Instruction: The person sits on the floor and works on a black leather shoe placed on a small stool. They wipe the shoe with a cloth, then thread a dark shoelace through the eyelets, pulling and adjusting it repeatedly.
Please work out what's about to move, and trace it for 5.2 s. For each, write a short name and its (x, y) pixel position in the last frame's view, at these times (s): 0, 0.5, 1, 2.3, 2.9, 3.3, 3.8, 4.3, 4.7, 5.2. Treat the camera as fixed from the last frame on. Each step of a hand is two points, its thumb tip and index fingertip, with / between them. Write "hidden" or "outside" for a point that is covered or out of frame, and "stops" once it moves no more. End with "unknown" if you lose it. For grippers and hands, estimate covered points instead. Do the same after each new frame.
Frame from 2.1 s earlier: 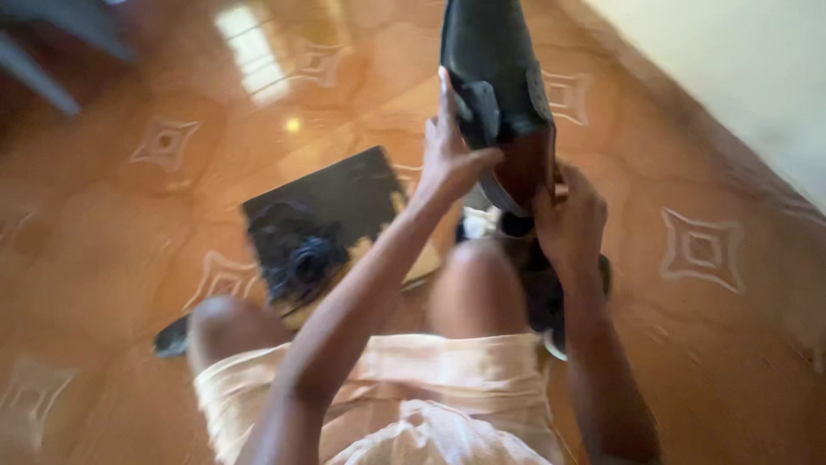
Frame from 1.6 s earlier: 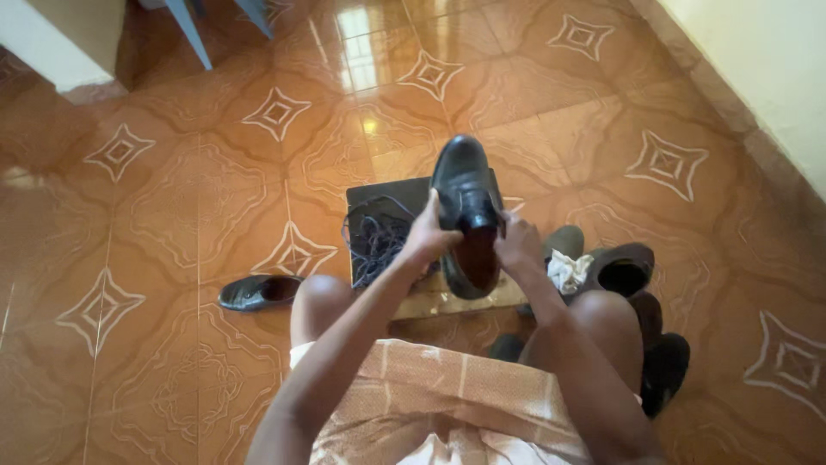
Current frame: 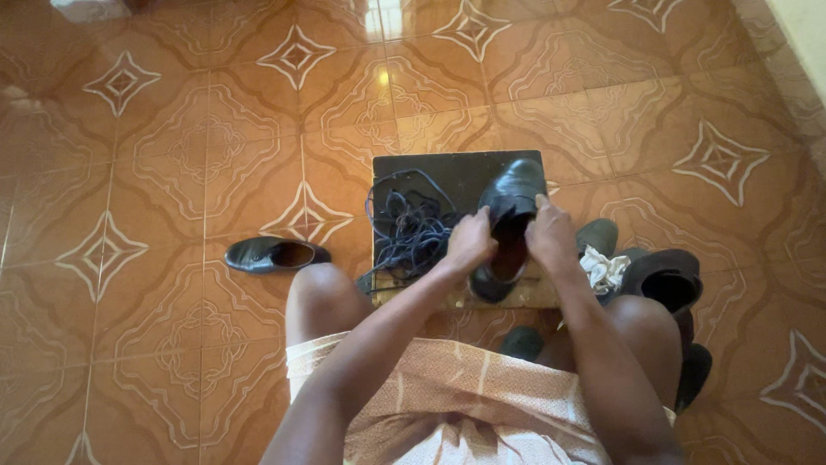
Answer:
black leather shoe with brown lining: (508, 225) (522, 237) (528, 225) (504, 218) stops
tangled bundle of blue and black laces: (408, 227) (408, 227) (408, 227) (427, 231) (436, 236) (428, 238) (432, 243) (443, 224) stops
left hand: (494, 239)/(484, 213) (504, 219)/(528, 204) (494, 206)/(487, 198) (458, 198)/(459, 192) (430, 183)/(428, 177) (429, 222)/(428, 210) (444, 229)/(445, 213) (442, 193)/(440, 190) (431, 183)/(432, 183) (432, 185)/(431, 184)
right hand: (536, 220)/(539, 194) (536, 226)/(536, 205) (550, 209)/(561, 209) (503, 201)/(507, 194) (480, 201)/(484, 199) (445, 263)/(446, 255) (451, 227)/(449, 217) (470, 200)/(470, 194) (479, 207)/(479, 200) (457, 236)/(456, 228)

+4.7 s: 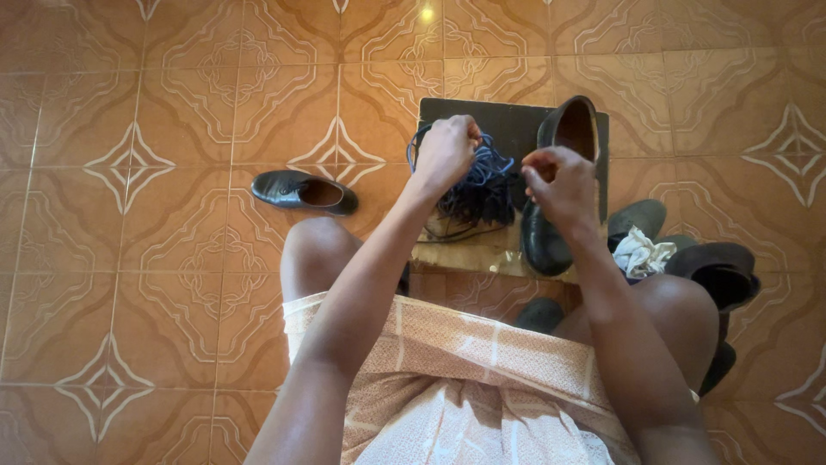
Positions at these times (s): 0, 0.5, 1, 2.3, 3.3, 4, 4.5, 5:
tangled bundle of blue and black laces: (478, 181) (473, 179) (479, 181) (463, 181) (500, 158) (474, 133) (472, 123) (477, 171)
single dark shoelace: hidden hidden hidden hidden hidden hidden (500, 159) (539, 119)
left hand: (475, 137)/(476, 137) (476, 139)/(474, 138) (486, 149)/(480, 135) (468, 104)/(466, 85) (509, 139)/(520, 111) (465, 100)/(474, 81) (456, 100)/(460, 79) (484, 153)/(477, 126)
right hand: (526, 169)/(526, 162) (494, 198)/(494, 190) (529, 159)/(525, 158) (495, 192)/(482, 181) (522, 154)/(528, 129) (508, 187)/(501, 185) (500, 182)/(500, 179) (583, 99)/(583, 100)

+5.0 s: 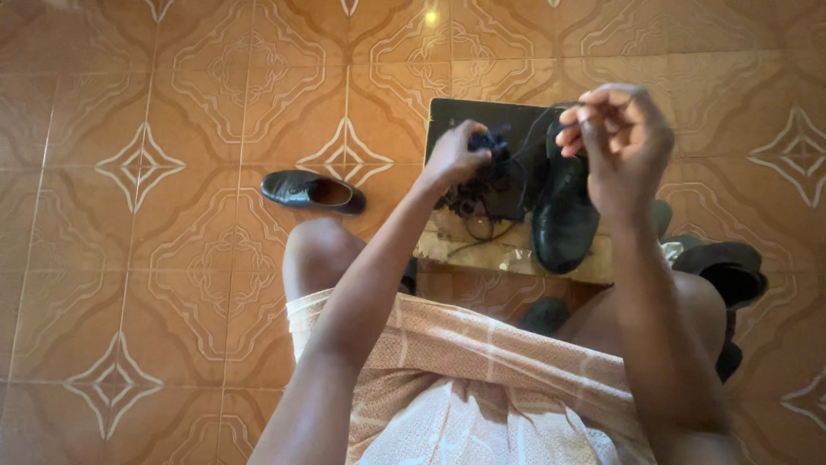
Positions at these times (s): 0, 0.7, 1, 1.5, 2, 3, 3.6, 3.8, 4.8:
single dark shoelace: (542, 119) (695, 103) (665, 135) (648, 137) (607, 132) (625, 171) (599, 226) (592, 230) (546, 191)
left hand: (487, 154)/(480, 128) (518, 101)/(535, 121) (490, 76)/(519, 87) (447, 75)/(470, 70) (373, 59)/(391, 57) (388, 42)/(378, 10) (549, 166)/(548, 168) (539, 173)/(536, 170) (527, 178)/(521, 180)

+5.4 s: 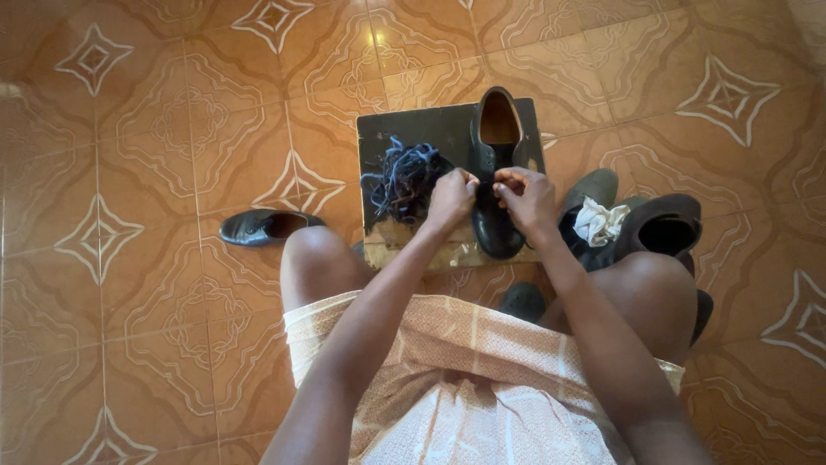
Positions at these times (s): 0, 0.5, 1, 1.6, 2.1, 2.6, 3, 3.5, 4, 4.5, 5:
single dark shoelace: (490, 185) (489, 183) (490, 184) (488, 185) (488, 182) (490, 183) (490, 186) (487, 186) (486, 184) (514, 177) (535, 163)
left hand: (475, 181)/(472, 182) (477, 178)/(468, 178) (481, 179)/(474, 176) (480, 178)/(472, 177) (475, 177)/(470, 177) (483, 181)/(475, 179) (482, 182)/(473, 183) (480, 182)/(476, 179) (479, 182)/(471, 168) (477, 174)/(470, 170) (534, 182)/(540, 158)
right hand: (496, 185)/(494, 177) (493, 187)/(494, 178) (491, 188)/(496, 175) (492, 185)/(497, 177) (493, 183)/(495, 182) (493, 184)/(497, 178) (498, 188)/(495, 177) (493, 187)/(495, 179) (494, 186)/(497, 177) (566, 158)/(573, 156) (569, 147)/(573, 140)

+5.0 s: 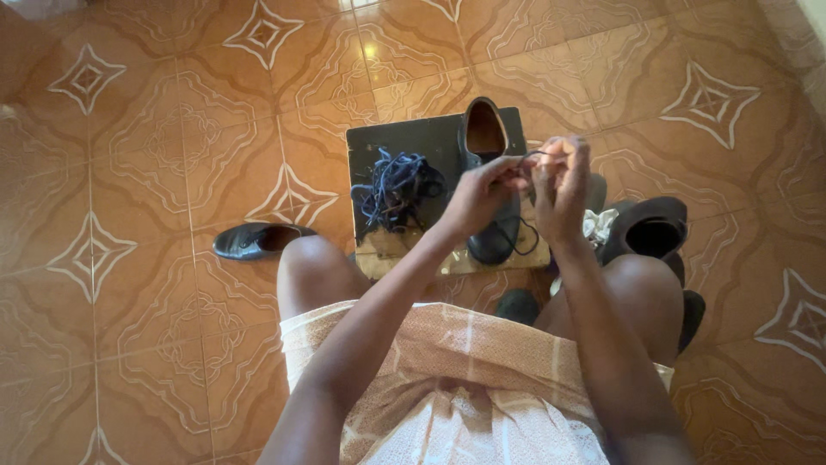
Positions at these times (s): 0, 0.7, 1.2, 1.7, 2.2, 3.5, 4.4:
single dark shoelace: (523, 168) (500, 195) (509, 206) (516, 207) (514, 207) (525, 181) (559, 202)
left hand: (522, 187)/(528, 163) (483, 168)/(480, 163) (491, 187)/(492, 181) (506, 185)/(508, 182) (506, 181)/(507, 169) (474, 176)/(487, 152) (501, 237)/(514, 220)
right hand: (555, 152)/(558, 145) (499, 177)/(508, 162) (517, 184)/(519, 175) (522, 184)/(518, 177) (519, 185)/(515, 177) (595, 155)/(591, 153) (732, 156)/(737, 153)

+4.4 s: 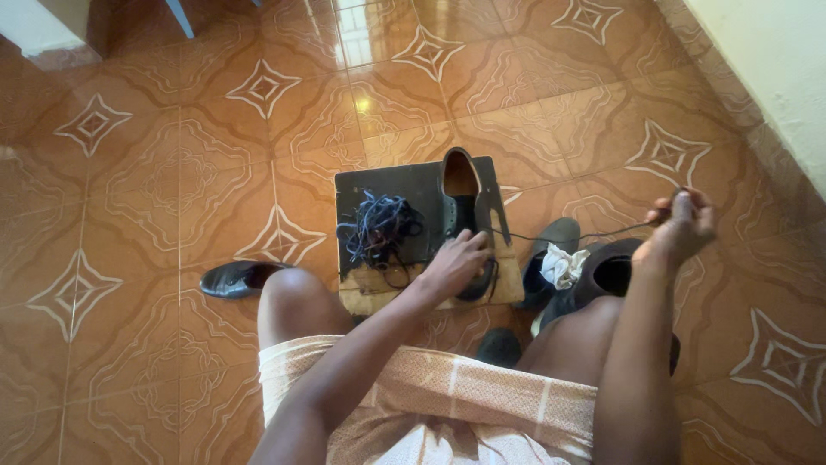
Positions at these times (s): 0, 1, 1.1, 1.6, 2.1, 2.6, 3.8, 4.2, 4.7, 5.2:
single dark shoelace: (529, 238) (510, 231) (511, 228) (506, 209) (508, 201) (507, 198) (506, 199) (506, 200) (506, 199) (517, 233)
left hand: (476, 270)/(489, 254) (429, 168)/(441, 154) (418, 157)/(430, 141) (458, 159)/(471, 144) (509, 156)/(518, 135) (510, 153)/(497, 108) (526, 157)/(525, 145) (525, 157)/(519, 145) (526, 156)/(523, 143) (442, 156)/(449, 149)
right hand: (678, 199)/(681, 196) (558, 183)/(560, 178) (558, 180)/(561, 173) (560, 162)/(564, 154) (547, 152)/(545, 145) (544, 145)/(542, 140) (542, 143)/(542, 136) (539, 145)/(536, 135) (534, 146)/(533, 136) (565, 159)/(563, 156)

